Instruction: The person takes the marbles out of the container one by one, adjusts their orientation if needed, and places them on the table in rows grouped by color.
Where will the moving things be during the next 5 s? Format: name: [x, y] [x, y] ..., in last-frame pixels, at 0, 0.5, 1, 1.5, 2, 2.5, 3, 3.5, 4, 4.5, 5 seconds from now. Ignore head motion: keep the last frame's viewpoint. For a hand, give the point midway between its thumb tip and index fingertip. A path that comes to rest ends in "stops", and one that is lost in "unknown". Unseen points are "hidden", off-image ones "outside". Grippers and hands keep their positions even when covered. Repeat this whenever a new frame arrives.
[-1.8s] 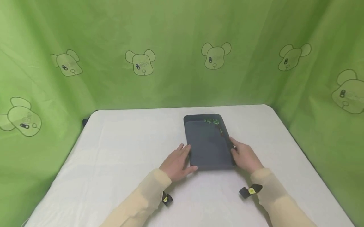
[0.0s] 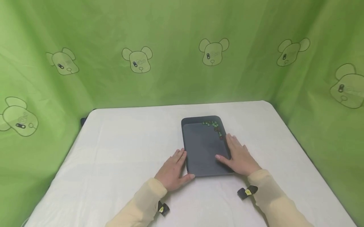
left hand: [198, 162] [198, 162] [198, 160] [196, 158] [195, 159] [207, 145] [220, 135] [223, 136] [230, 137] [231, 138] [228, 143]

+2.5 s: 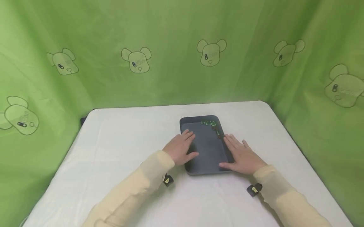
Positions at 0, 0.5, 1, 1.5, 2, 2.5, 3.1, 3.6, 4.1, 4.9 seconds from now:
brown marble: [220, 137] [220, 137] [220, 137] hidden hidden hidden hidden [191, 139] [154, 134] [118, 138]
left hand: [205, 143] [217, 134] [221, 135] [228, 136] [228, 137] [226, 142] [221, 146] [200, 138] [164, 134] [128, 137]

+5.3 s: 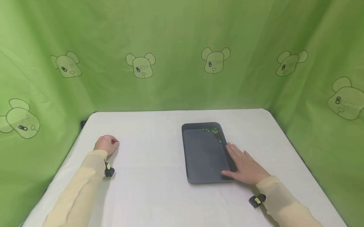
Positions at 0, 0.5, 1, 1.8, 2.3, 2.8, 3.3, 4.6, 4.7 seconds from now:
left hand: [128, 142] [128, 142] [125, 139] [136, 138] [140, 141] [143, 143] [143, 145] [190, 139] [191, 140]

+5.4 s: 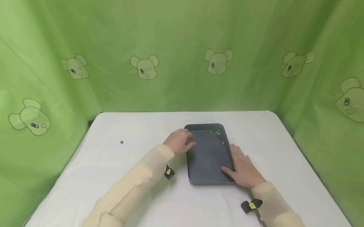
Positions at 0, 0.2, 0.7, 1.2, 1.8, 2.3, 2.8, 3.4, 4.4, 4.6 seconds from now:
brown marble: hidden hidden hidden hidden hidden hidden [202, 128] [161, 127] [135, 136] [132, 138]
left hand: [203, 141] [212, 137] [222, 136] [226, 137] [228, 140] [224, 140] [210, 127] [170, 126] [144, 135] [141, 138]

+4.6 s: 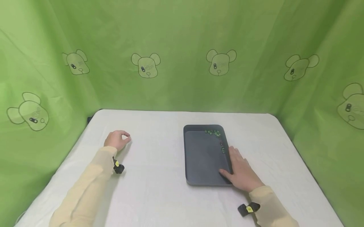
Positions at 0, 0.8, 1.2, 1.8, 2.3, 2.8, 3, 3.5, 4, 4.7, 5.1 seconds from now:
left hand: [140, 136] [136, 140] [136, 140] [136, 139] [137, 129] [149, 125] [156, 126] [174, 128] [194, 128] [225, 138] [229, 141]

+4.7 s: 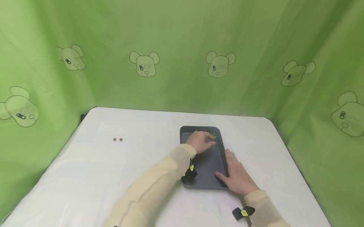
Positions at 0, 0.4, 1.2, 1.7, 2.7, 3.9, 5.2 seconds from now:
brown marble: hidden hidden [219, 149] [219, 147] [219, 150] [219, 152] [183, 132]
left hand: [223, 140] [227, 144] [228, 147] [227, 145] [228, 149] [228, 152] [192, 132]

